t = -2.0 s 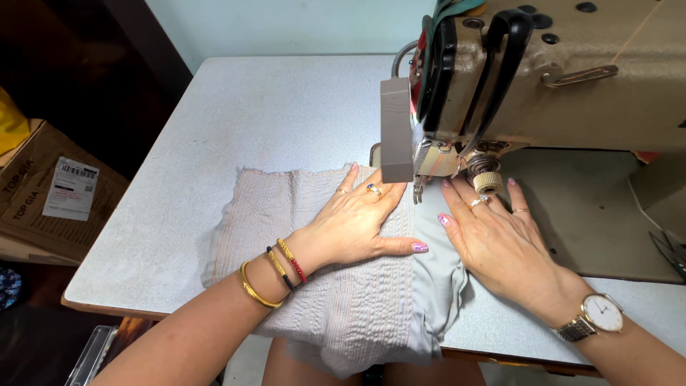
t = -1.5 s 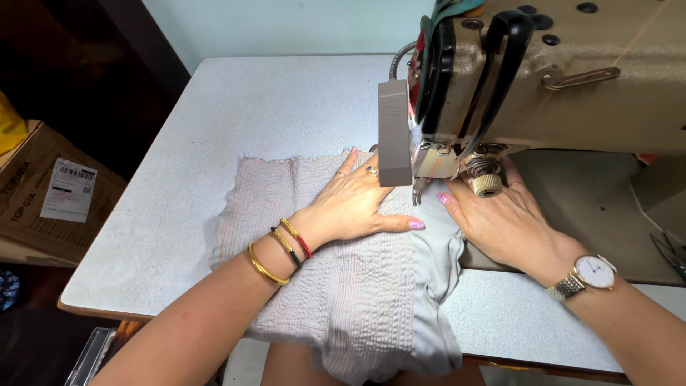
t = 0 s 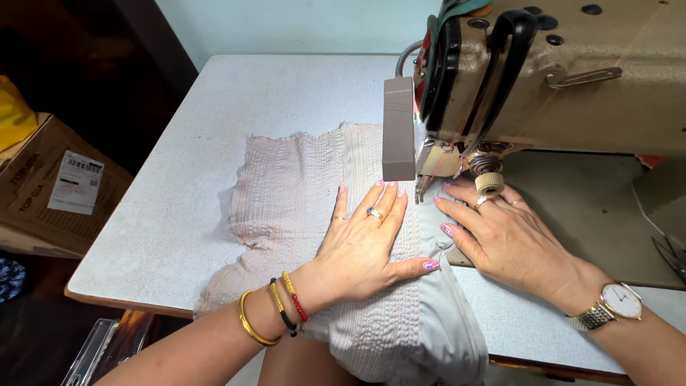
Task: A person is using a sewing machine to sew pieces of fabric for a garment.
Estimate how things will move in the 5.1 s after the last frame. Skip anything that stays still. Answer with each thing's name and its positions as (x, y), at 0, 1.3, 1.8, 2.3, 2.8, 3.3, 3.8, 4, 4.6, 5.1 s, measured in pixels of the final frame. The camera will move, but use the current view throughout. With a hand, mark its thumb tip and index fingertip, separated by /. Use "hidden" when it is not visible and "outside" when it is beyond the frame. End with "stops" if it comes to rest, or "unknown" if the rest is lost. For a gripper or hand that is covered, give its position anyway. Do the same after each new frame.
grey smocked fabric garment piece: (343, 268) (348, 244) (341, 244) (338, 241) (339, 231) (341, 218) (341, 203) (340, 200) (338, 195) (341, 175)
left hand: (432, 266)/(402, 194) (435, 202)/(416, 148) (430, 279)/(411, 217) (423, 276)/(403, 206) (423, 253)/(403, 189) (425, 228)/(407, 182) (435, 201)/(419, 155) (420, 231)/(409, 170) (418, 264)/(406, 210) (410, 233)/(408, 192)
right hand: (452, 230)/(440, 203) (442, 170)/(458, 184) (455, 258)/(439, 226) (460, 242)/(444, 211) (460, 223)/(444, 191) (462, 199)/(435, 170) (451, 166)/(456, 175) (460, 206)/(453, 188) (441, 247)/(447, 202) (442, 224)/(446, 185)

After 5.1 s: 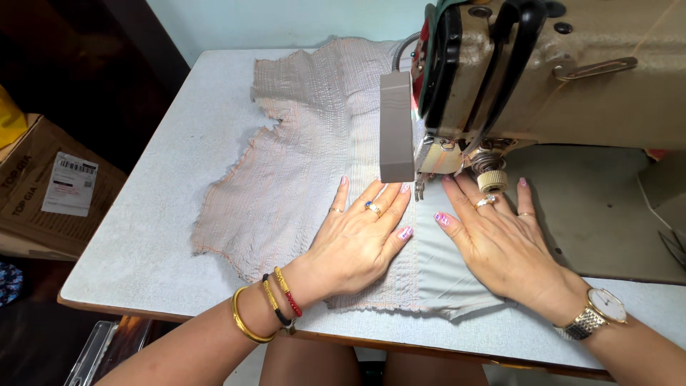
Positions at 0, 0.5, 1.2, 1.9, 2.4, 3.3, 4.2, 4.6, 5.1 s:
grey smocked fabric garment piece: (337, 174) (338, 156) (340, 137) (336, 117) (332, 103) (312, 151) (382, 298) (490, 301) (499, 305)
left hand: (409, 233)/(407, 190) (408, 211)/(414, 173) (408, 183)/(417, 157) (404, 166)/(408, 145) (399, 150)/(402, 123) (353, 178)/(301, 149) (393, 240)/(408, 199) (443, 315)/(403, 235) (439, 268)/(408, 236)
right hand: (442, 223)/(445, 182) (446, 199)/(447, 185) (432, 171)/(451, 176) (451, 162)/(467, 166) (486, 190)/(495, 195) (491, 182)/(504, 198) (498, 289)/(485, 290) (530, 239)/(525, 245) (524, 240)/(521, 238)

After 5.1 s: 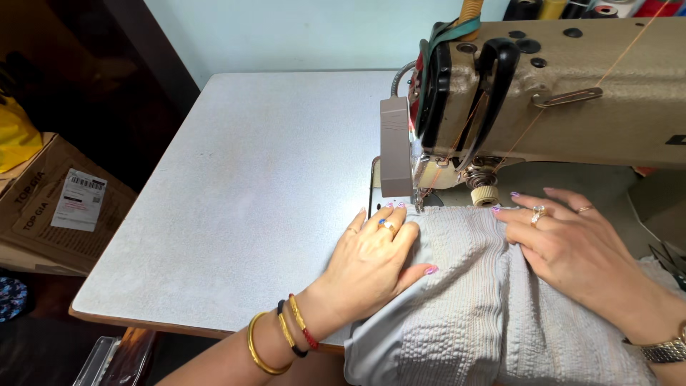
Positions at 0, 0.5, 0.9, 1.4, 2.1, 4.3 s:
grey smocked fabric garment piece: (493, 306) (491, 302) (490, 300) (498, 306) (496, 296) (526, 288)
left hand: (435, 270)/(406, 240) (429, 270)/(407, 229) (418, 260)/(402, 215) (430, 283)/(406, 221) (429, 266)/(402, 203) (547, 285)/(538, 235)
right hand: (515, 244)/(513, 243) (518, 238)/(516, 245) (524, 237)/(512, 243) (468, 263)/(475, 219) (470, 240)/(477, 201) outside

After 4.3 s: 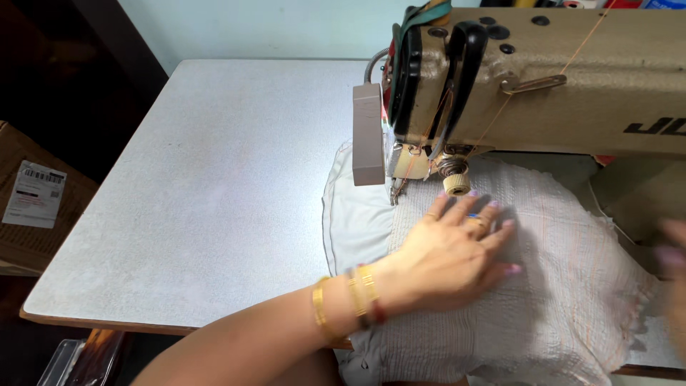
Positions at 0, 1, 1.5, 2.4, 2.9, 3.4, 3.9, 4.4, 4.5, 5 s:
grey smocked fabric garment piece: (498, 273) (472, 267) (477, 250) (481, 242) (483, 239) (484, 228) (485, 220) (477, 223) (477, 222) (476, 216)
left hand: (518, 270)/(510, 222) (380, 242)/(384, 200) (378, 216)/(386, 181) (381, 241)/(380, 207) (370, 229)/(376, 202) (364, 198)/(368, 183) (369, 171)/(378, 156) (382, 235)/(380, 218) (380, 233)/(379, 217) (377, 212)/(381, 199)
right hand: (664, 254)/(662, 225) (452, 241)/(451, 198) (450, 219)/(450, 181) (414, 255)/(412, 209) (415, 245)/(414, 201) (411, 219)/(413, 182) (411, 197)/(417, 183) (412, 238)/(413, 196) (414, 238)/(414, 195) (411, 219)/(413, 182)

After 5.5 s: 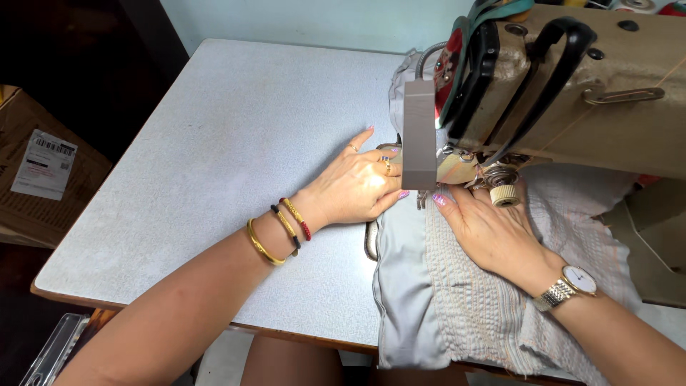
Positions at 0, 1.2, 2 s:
grey smocked fabric garment piece: (509, 220) (513, 220) (504, 205)
left hand: (404, 191)/(404, 185) (407, 254)/(411, 212) (405, 202)/(414, 178)
right hand: (443, 204)/(448, 188) (447, 245)/(454, 198) (445, 202)/(453, 185)

